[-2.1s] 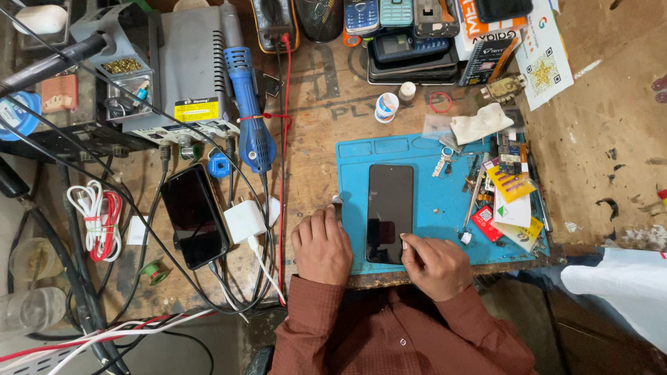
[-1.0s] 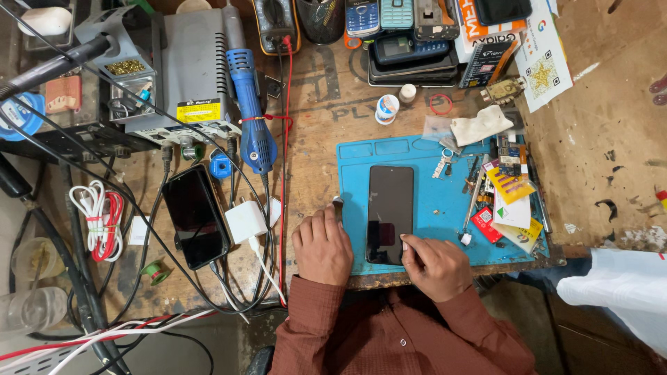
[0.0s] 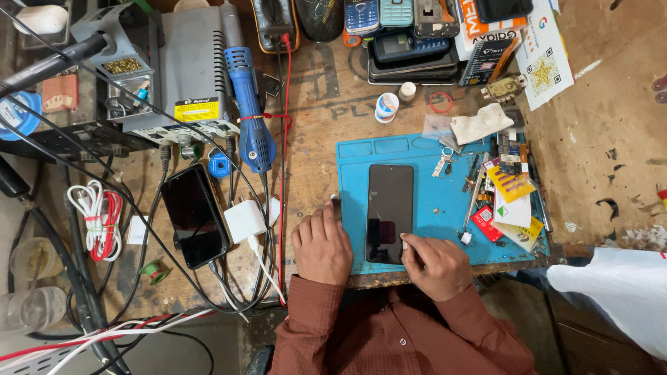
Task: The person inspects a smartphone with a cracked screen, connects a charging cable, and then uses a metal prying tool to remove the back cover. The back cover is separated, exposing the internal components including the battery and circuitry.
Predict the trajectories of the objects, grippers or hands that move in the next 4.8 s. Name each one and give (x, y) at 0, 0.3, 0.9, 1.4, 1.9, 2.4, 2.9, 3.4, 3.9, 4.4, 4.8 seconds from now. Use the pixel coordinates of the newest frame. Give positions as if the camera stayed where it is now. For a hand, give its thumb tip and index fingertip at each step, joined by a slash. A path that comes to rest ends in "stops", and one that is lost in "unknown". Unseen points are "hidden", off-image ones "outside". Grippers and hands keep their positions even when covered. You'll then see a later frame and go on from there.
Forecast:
black smartphone with cracked screen: (390, 214) (390, 214) (390, 214) (390, 214) (390, 214) (390, 214) (390, 214) (389, 207) (385, 198) (393, 191) (410, 188)
flat metal prying tool: (336, 210) (334, 211) (335, 210) (334, 210) (336, 210) (327, 221) stops
left hand: (337, 224)/(327, 203) (337, 224)/(331, 211) (335, 221)/(321, 198) (336, 224)/(330, 207) (336, 224)/(328, 203) (364, 241)/(351, 222) (399, 264)/(369, 228) (416, 245)/(376, 200) (386, 235)/(343, 190) (391, 234)/(345, 176) (426, 231)/(376, 190)
right hand: (406, 244)/(406, 238) (406, 244)/(405, 237) (405, 242)/(405, 236) (405, 244)/(404, 237) (405, 243)/(404, 237) (390, 264)/(405, 225) (407, 270)/(415, 219) (429, 260)/(436, 203) (430, 212)/(406, 195) (425, 181)/(390, 155) (445, 163)/(392, 158)

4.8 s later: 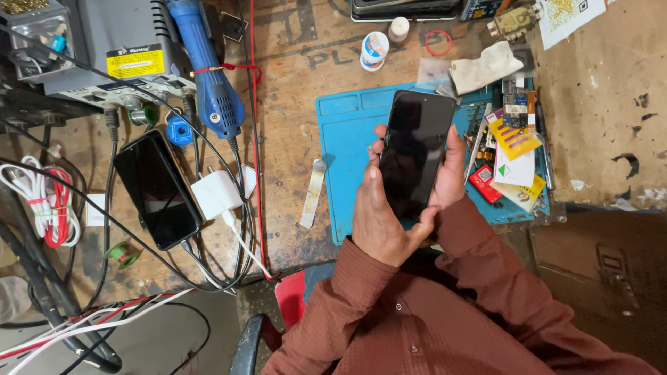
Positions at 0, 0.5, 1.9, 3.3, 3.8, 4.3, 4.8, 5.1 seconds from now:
black smartphone with cracked screen: (414, 155) (413, 153) (425, 146) (414, 152) (413, 151) (404, 146) (406, 145) (408, 142)
left hand: (432, 206)/(375, 166) (425, 219)/(357, 167) (388, 202)/(386, 177) (373, 198)/(385, 177) (373, 198)/(384, 177) (369, 208)/(380, 177) (373, 216)/(384, 181) (365, 213)/(384, 189)
right hand: (458, 124)/(393, 118) (462, 126)/(394, 114) (476, 130)/(405, 138) (439, 180)/(389, 130) (437, 172)/(390, 127) (447, 139)/(384, 127) stops

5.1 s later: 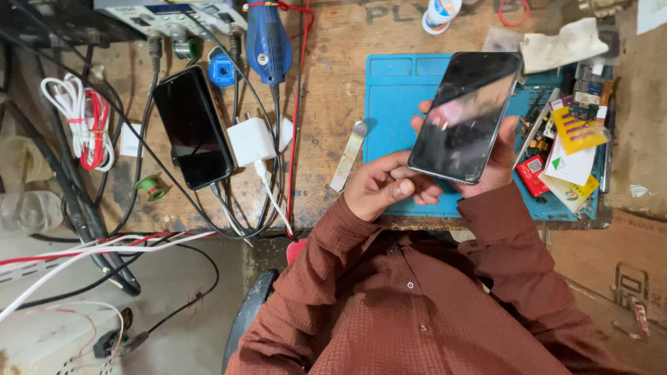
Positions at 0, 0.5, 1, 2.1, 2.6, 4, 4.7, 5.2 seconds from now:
black smartphone with cracked screen: (465, 117) (478, 114) (487, 122) (487, 124) (481, 123) (484, 131) (489, 122) (501, 120)
left hand: (408, 184)/(430, 163) (430, 197)/(426, 185) (427, 191)/(430, 188) (420, 253)/(420, 239) (324, 251)/(320, 250) (290, 246)/(277, 243) (289, 235)/(277, 241) (309, 231)/(294, 227)
right hand: (521, 120)/(438, 100) (537, 111)/(472, 109) (545, 109)/(481, 116) (522, 100)/(477, 104) (513, 93)/(470, 97) (516, 104)/(476, 96) (541, 111)/(478, 102) (555, 109)/(489, 92)

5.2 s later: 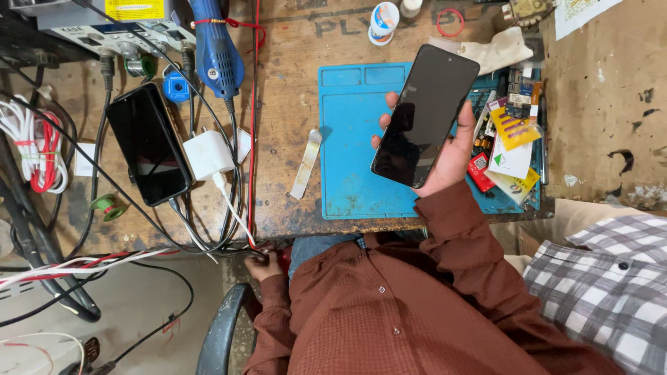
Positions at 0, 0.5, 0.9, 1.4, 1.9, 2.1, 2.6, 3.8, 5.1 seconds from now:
black smartphone with cracked screen: (425, 116) (431, 114) (432, 111) (441, 111) (443, 113) (444, 116) (442, 114) (428, 115) (437, 119)
white charger with cable: (208, 154) (214, 152) (215, 149) (217, 148) (217, 150) (217, 150) (215, 152) (204, 166) (91, 161)
left hand: (271, 237)/(255, 234) (279, 252)/(278, 245) (276, 271)/(276, 262) (253, 290)/(252, 285) (323, 299)/(304, 271) (305, 295)/(261, 275) (281, 299)/(242, 291) (204, 176)/(211, 152) (104, 195)/(83, 144)
right hand: (469, 103)/(412, 91) (478, 100)/(417, 83) (480, 96)/(418, 79) (491, 99)/(427, 78) (494, 100)/(430, 79) (496, 101)/(432, 79) (493, 100)/(429, 80) (473, 104)/(418, 92) (488, 104)/(422, 85)

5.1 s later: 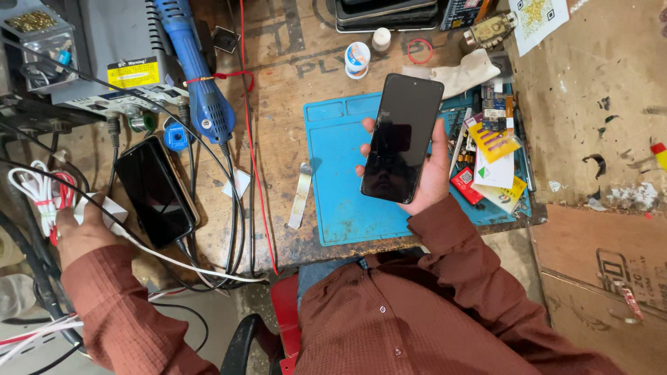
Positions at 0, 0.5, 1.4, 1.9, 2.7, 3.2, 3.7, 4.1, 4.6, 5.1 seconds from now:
black smartphone with cracked screen: (402, 139) (374, 148) (368, 146) (365, 146) (363, 149) (363, 152) (373, 147) (368, 151) (381, 149) (372, 147)
white charger with cable: (102, 211) (87, 225) stops
left hand: (114, 241)/(95, 197) (272, 321)/(257, 320) (293, 258)/(282, 262) (280, 262)/(280, 259) (271, 270)/(267, 270) (265, 290)/(266, 288) (269, 270)/(255, 269) (275, 271)/(272, 270) (292, 275)/(292, 273) (268, 288)/(261, 286)
right hand: (444, 120)/(384, 111) (409, 120)/(354, 122) (401, 122)/(348, 127) (396, 125)/(349, 133) (395, 128)/(350, 137) (393, 132)/(347, 139) (405, 127)/(358, 133) (399, 128)/(348, 133) (415, 126)/(359, 127) (404, 124)/(354, 130)

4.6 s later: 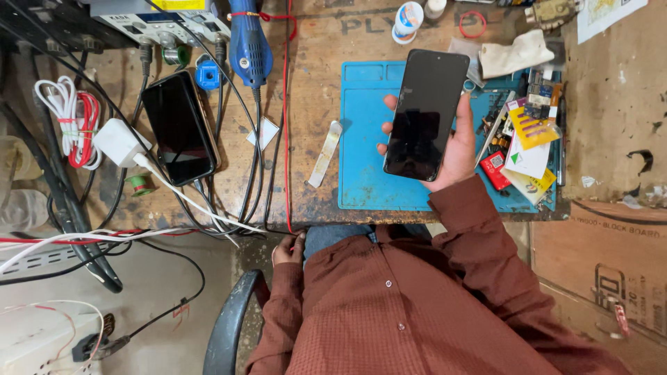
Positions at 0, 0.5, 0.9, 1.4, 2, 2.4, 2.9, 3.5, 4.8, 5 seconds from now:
black smartphone with cracked screen: (426, 115) (418, 110) (422, 114) (416, 110) (425, 111) (358, 165) (319, 176) (508, 115) (565, 76) (567, 95)
white charger with cable: (122, 143) (122, 143) (122, 143) (112, 148) (123, 137) (119, 137) (123, 137) (132, 144) (126, 133) (124, 119)
left hand: (299, 235)/(299, 234) (277, 242)/(269, 240) (256, 236)/(254, 234) (246, 228)/(248, 234) (205, 258)/(204, 224) (203, 197)/(152, 163) (168, 188)/(151, 161) (134, 200)/(120, 191) (281, 212)/(304, 175) (357, 178)/(363, 146)
right hand: (470, 95)/(408, 87) (459, 90)/(403, 88) (465, 95)/(406, 89) (456, 90)/(396, 89) (470, 91)/(407, 80) (397, 134)/(335, 134) (362, 153)/(302, 147) (568, 134)/(508, 100) (622, 82)/(550, 53) (620, 93)/(567, 70)

